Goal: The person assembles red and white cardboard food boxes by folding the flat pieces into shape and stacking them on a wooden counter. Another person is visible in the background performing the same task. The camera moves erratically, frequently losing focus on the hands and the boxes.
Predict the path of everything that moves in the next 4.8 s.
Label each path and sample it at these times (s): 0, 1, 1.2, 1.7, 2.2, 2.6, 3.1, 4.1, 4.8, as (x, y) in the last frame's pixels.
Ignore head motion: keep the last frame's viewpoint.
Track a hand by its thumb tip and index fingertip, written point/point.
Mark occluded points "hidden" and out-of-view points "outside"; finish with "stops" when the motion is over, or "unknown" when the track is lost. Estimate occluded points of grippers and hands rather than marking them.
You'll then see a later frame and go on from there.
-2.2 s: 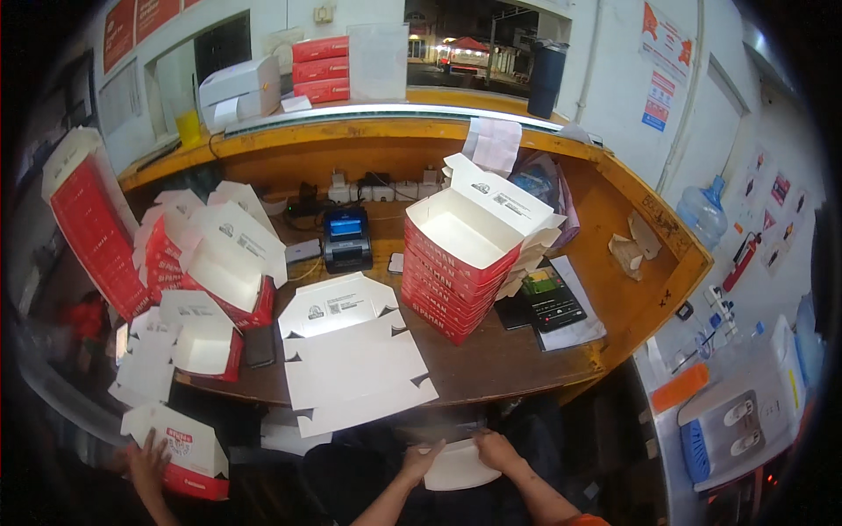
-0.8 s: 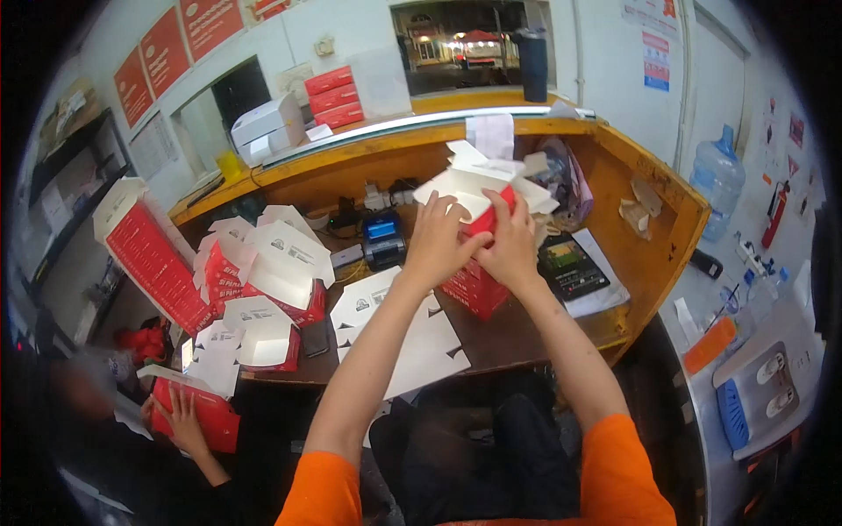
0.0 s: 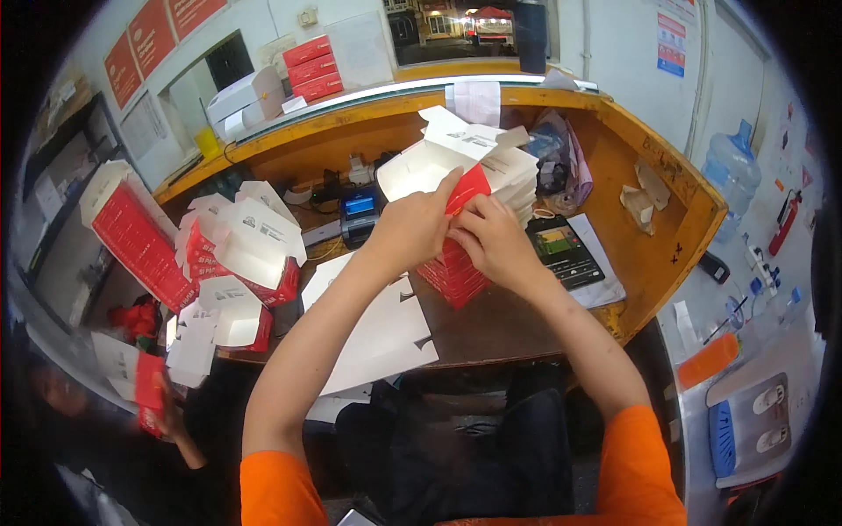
red and white cardboard food box: (375, 327) (375, 327) (375, 327) (352, 322) (386, 396) (390, 439) (408, 434) (462, 405) (472, 412)
left hand: (444, 222)/(453, 183) (453, 234)/(464, 193) (448, 303)/(444, 258) (368, 369)/(370, 350) (436, 438)/(432, 435) (416, 416)/(425, 422) (430, 421)/(429, 416) (469, 398)/(468, 402) (478, 401)/(474, 401)
right hand: (460, 235)/(460, 228) (479, 231)/(467, 217) (479, 236)/(481, 216) (439, 322)/(454, 309) (439, 454)/(422, 453) (446, 443)/(427, 424) (466, 414)/(464, 407) (475, 387)/(476, 381) (471, 406)/(473, 401)

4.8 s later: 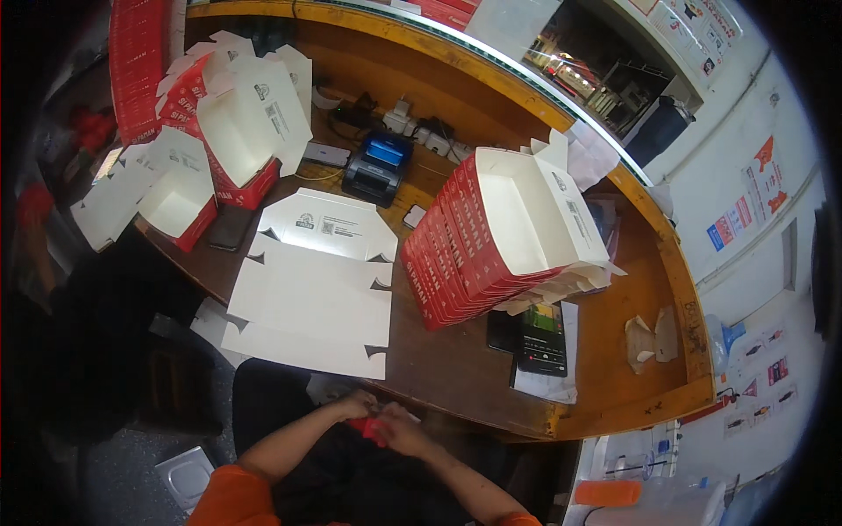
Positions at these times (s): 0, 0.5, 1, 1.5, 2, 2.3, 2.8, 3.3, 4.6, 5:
red and white cardboard food box: (372, 426) (383, 421) (391, 414) (392, 424) (387, 396) (389, 404) (372, 428) (379, 430) (371, 439) (480, 452)
left hand: (380, 415)/(373, 411) (382, 409)/(377, 397) (393, 434)/(388, 400) (388, 447)/(393, 413) (361, 370)/(362, 371) (387, 397)/(379, 389) (371, 417)/(355, 416) (383, 411)/(379, 418) (365, 401)/(372, 415) (342, 441)/(371, 450)
right hand: (377, 424)/(380, 418) (387, 414)/(386, 411) (403, 396)/(403, 392) (399, 402)/(397, 397) (431, 389)/(426, 390) (432, 391)/(428, 390) (382, 418)/(383, 410) (398, 424)/(391, 412) (383, 484)/(401, 431) (510, 523)/(583, 446)

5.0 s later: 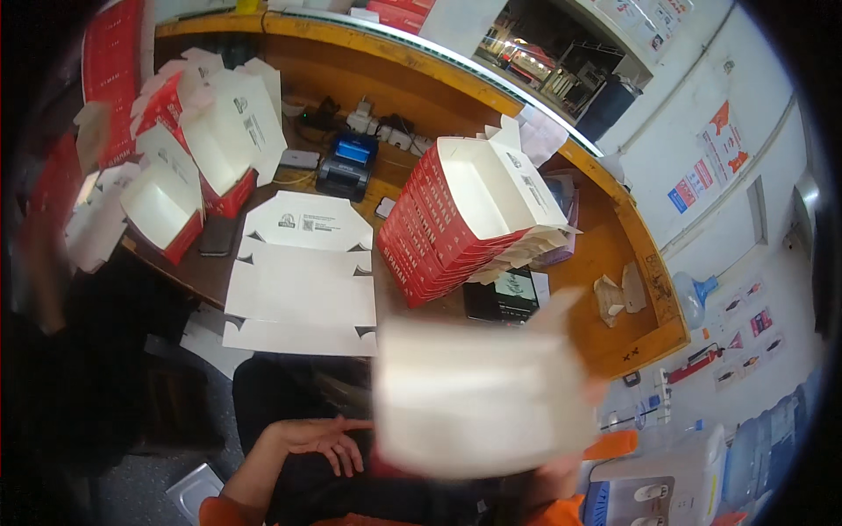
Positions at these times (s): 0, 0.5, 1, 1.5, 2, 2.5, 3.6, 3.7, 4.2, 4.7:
red and white cardboard food box: (476, 396) (510, 174) (502, 175) (501, 176) (497, 172) (505, 188) (487, 182) stops
red and white cardboard food box: (303, 276) (303, 276) (303, 276) (303, 276) (303, 276) (303, 276) (304, 424) (312, 447) (339, 437) (333, 422)
left hand: (349, 419)/(376, 428) (501, 226)/(494, 185) (483, 224)/(485, 212) (498, 222)/(538, 203) (509, 216)/(530, 202) (446, 152)/(442, 130) (368, 491)/(381, 463) (378, 475)/(379, 467) (374, 430)/(379, 430) (389, 444)/(401, 429)
right hand: (516, 461)/(565, 377) (487, 217)/(542, 179) (495, 244)/(499, 239) (515, 259)/(504, 228) (518, 251)/(507, 236) (530, 259)/(533, 233) (376, 471)/(369, 436) (380, 465)/(380, 442) (413, 450)/(415, 442) (408, 415)/(404, 411)

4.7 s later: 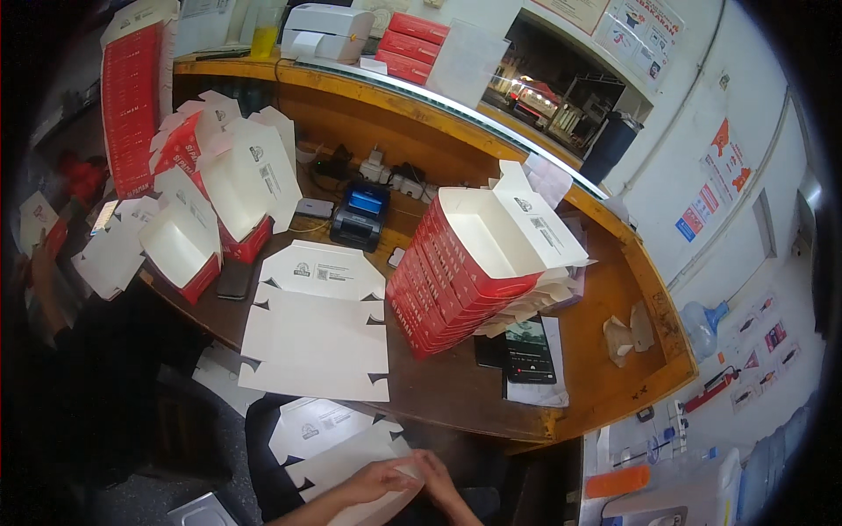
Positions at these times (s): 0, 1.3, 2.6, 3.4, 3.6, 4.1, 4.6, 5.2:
red and white cardboard food box: (347, 463) (409, 440) (386, 437) (390, 434) (394, 433) (401, 433) (403, 440) (405, 441)
left hand: (402, 486)/(415, 472) (405, 441)/(392, 409) (402, 437)/(390, 415) (405, 441)/(392, 425) (406, 439)/(393, 423) (407, 440)/(397, 419) (404, 473)/(416, 439) (403, 478)/(421, 449)
right hand: (422, 459)/(418, 455) (421, 433)/(420, 422) (559, 357)/(558, 349) (566, 359)/(562, 359) (565, 360)/(562, 360) (570, 361)/(566, 360) (421, 454)/(422, 450) (433, 438)/(431, 437)

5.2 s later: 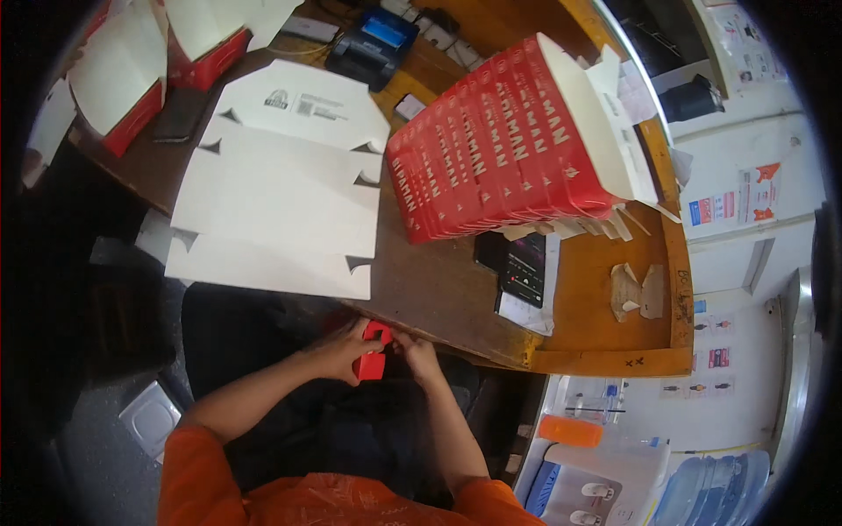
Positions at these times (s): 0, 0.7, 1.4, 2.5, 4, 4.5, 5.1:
red and white cardboard food box: (374, 351) (387, 338) (367, 350) (369, 348) (331, 374) (335, 378) (331, 366)
left hand: (357, 382)/(383, 349) (363, 311)/(361, 297) (364, 347)/(352, 348) (360, 308)/(357, 311) (329, 58)/(308, 11) (328, 81)/(304, 18) (334, 51)/(305, 3)
right hand: (395, 333)/(392, 329) (417, 322)/(412, 317) (413, 331)/(402, 328) (404, 356)/(396, 330) (355, 357)/(351, 348) (356, 358)/(355, 346) (350, 346)/(347, 338)

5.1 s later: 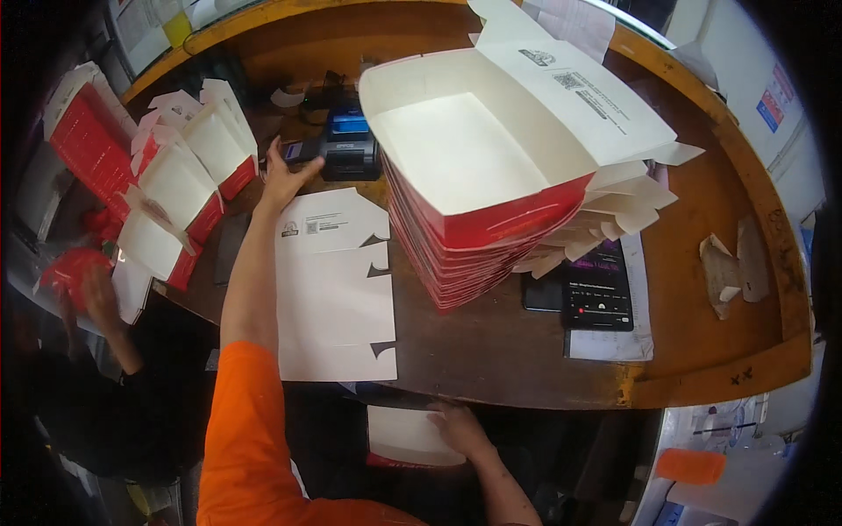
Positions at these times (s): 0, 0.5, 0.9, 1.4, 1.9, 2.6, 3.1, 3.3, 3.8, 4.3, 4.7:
red and white cardboard food box: (414, 435) (414, 431) (388, 482) (378, 504) (349, 468) (458, 425) (619, 402) (622, 399) (642, 413) (787, 199) (452, 35)
left hand: (319, 163)/(277, 136) (343, 439)/(333, 426) (370, 467)/(354, 435) (357, 499)/(312, 438) (294, 470)/(213, 396) (266, 302)/(284, 285) (308, 172)/(282, 152) (314, 169)/(286, 148) (314, 172)/(287, 144) (314, 142)/(305, 97) (410, 135)/(376, 56)
right hand: (431, 416)/(431, 407) (442, 420)/(441, 412) (432, 485)/(448, 455) (437, 510)/(477, 487) (434, 515)/(469, 473) outside/(561, 443) (630, 482)/(615, 428) (619, 471)/(599, 430) (628, 462)/(614, 410) (746, 405)/(810, 341) (378, 110)/outside

